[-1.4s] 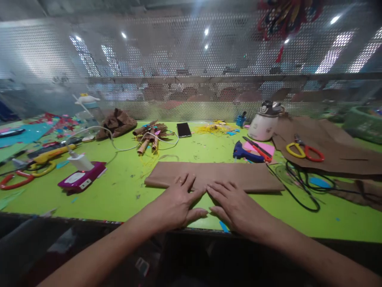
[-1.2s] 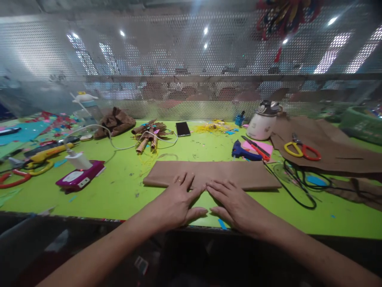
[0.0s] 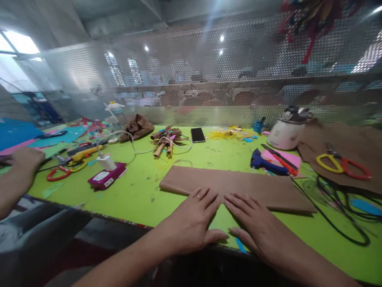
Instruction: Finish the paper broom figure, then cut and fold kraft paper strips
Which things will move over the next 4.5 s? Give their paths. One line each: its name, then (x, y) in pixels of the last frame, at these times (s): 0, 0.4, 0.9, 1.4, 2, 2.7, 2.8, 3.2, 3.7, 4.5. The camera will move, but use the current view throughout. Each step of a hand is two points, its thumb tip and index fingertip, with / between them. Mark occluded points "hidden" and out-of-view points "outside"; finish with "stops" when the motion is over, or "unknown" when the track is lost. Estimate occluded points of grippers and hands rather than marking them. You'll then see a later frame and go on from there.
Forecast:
folded brown kraft paper strip: (232, 187) (229, 184) (226, 183) (227, 187) (228, 192) (224, 191) (222, 191) (228, 189) (229, 189) (210, 146)
left hand: (228, 241)/(223, 200) (225, 236)/(222, 199) (221, 231)/(222, 196) (226, 238)/(223, 200) (198, 239)/(203, 203) (153, 224)/(165, 195) (152, 222)/(164, 194) (163, 190)/(168, 183) (226, 205)/(223, 208) (180, 140)/(181, 151)
right hand: (231, 231)/(222, 201) (255, 237)/(242, 204) (313, 245)/(301, 213) (290, 231)/(282, 205) (257, 238)/(244, 210) (257, 239)/(244, 209) (256, 238)/(244, 209) (253, 234)/(241, 205) (287, 218)/(270, 211) (285, 210)/(251, 201)

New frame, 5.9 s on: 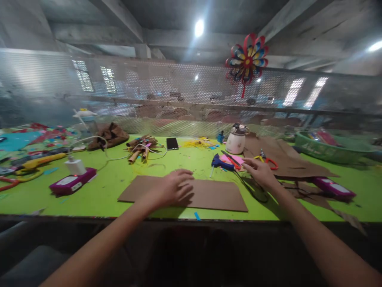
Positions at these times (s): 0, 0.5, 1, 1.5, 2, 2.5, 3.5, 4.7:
red and black utility knife: (232, 160) (232, 160) (235, 156) (255, 186) (273, 204) (280, 214) (290, 237) (287, 223)
left hand: (191, 185)/(194, 181) (208, 196)/(213, 193) (209, 197)/(212, 188) (210, 199)/(213, 187) (210, 198)/(214, 187) (217, 202)/(219, 193) (230, 204)/(239, 202) (236, 203)/(242, 200)
right hand: (243, 165)/(239, 161) (254, 167)/(252, 171) (237, 159)/(237, 160) (267, 192)/(259, 186) (279, 209)/(269, 200) (285, 221)/(270, 210) (300, 247)/(278, 227) (295, 233)/(278, 219)

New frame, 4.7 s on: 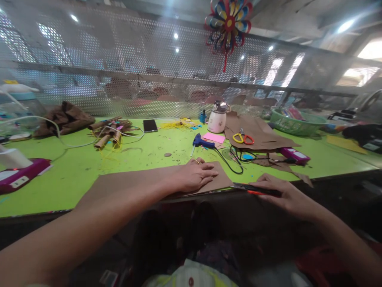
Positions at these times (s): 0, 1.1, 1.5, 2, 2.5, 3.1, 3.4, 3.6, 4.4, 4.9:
red and black utility knife: (255, 190) (256, 194) (255, 198) (255, 198) (249, 194) (248, 192) (250, 194) (241, 193) (234, 199) (246, 199)
left hand: (213, 179)/(219, 176) (215, 181)/(221, 175) (217, 182)/(224, 178) (216, 183)/(222, 178) (217, 184)/(223, 178) (216, 183)/(223, 179) (217, 183)/(223, 178) (216, 182)/(223, 178) (215, 181)/(222, 176) (226, 181)/(227, 177)
right hand: (262, 196)/(249, 187) (263, 201)/(251, 191) (264, 206)/(251, 192) (262, 204)/(250, 192) (255, 201)/(244, 190) (255, 199)/(244, 191) (258, 201)/(245, 192) (249, 200)/(237, 192) (245, 207)/(233, 197) (255, 207)/(242, 196)

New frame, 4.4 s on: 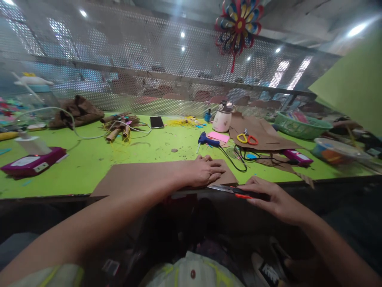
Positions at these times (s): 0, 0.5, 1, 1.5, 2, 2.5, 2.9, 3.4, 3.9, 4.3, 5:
folded brown kraft paper strip: (170, 176) (177, 175) stops
red and black utility knife: (239, 192) (250, 193) (243, 195) (241, 193) (243, 194) (243, 194) (248, 195) (237, 195) (238, 197) (231, 197) (223, 195)
left hand: (221, 176)/(227, 172) (231, 175)/(231, 173) (206, 177)/(208, 177) (204, 175)/(209, 173) (204, 174)/(208, 174) (203, 173)/(207, 173) (202, 174)/(206, 175) (203, 175)/(207, 175) (203, 175)/(206, 175) (203, 175)/(206, 175) (201, 175)/(202, 174)
right hand: (249, 199)/(237, 191) (259, 200)/(246, 190) (253, 201)/(241, 191) (250, 201)/(239, 191) (252, 202)/(240, 191) (251, 203)/(239, 191) (255, 203)/(244, 190) (242, 200)/(232, 190) (246, 206)/(235, 194) (239, 206)/(229, 194) (230, 203)/(220, 191)

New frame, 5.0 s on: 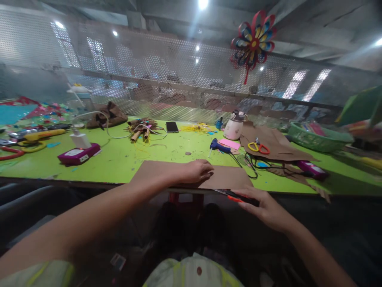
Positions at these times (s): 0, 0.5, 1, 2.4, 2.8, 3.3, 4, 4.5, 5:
folded brown kraft paper strip: (192, 175) (194, 177) (193, 176) (181, 172) (183, 171) (182, 167) (183, 167) (183, 168) (181, 172)
red and black utility knife: (234, 196) (234, 197) (232, 198) (219, 179) (222, 178) stops
left hand: (213, 175)/(214, 175) (194, 178)/(200, 176) (194, 175)/(198, 176) (195, 182)/(199, 172) (192, 192)/(199, 171) stops
right hand: (241, 204)/(231, 192) (240, 204)/(231, 193) (240, 205)/(231, 195) (233, 182)/(228, 174) (335, 114)/(335, 123) (353, 97)/(364, 101) (342, 113)/(343, 120) (320, 117)/(318, 126) (246, 175)/(245, 178)

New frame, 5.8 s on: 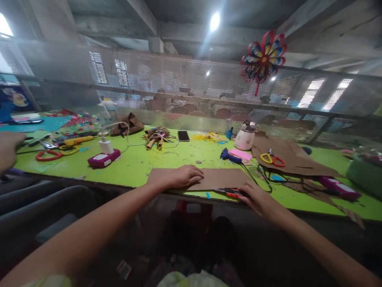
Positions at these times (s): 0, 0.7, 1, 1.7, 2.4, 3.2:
folded brown kraft paper strip: (200, 179) (201, 178) (202, 179) (200, 179) (204, 180) (206, 184)
red and black utility knife: (232, 193) (232, 192) (234, 193) (228, 194) (216, 196) (224, 200)
left hand: (203, 180)/(206, 180) (202, 181)/(207, 179) (202, 181)/(207, 180) (202, 180)/(207, 179) (202, 181)/(207, 180) (196, 186)/(197, 184)
right hand: (242, 197)/(237, 195) (241, 196)/(236, 193) (244, 197)/(239, 195) (238, 197)/(233, 196) (225, 198)/(220, 195) (234, 203)/(228, 201)

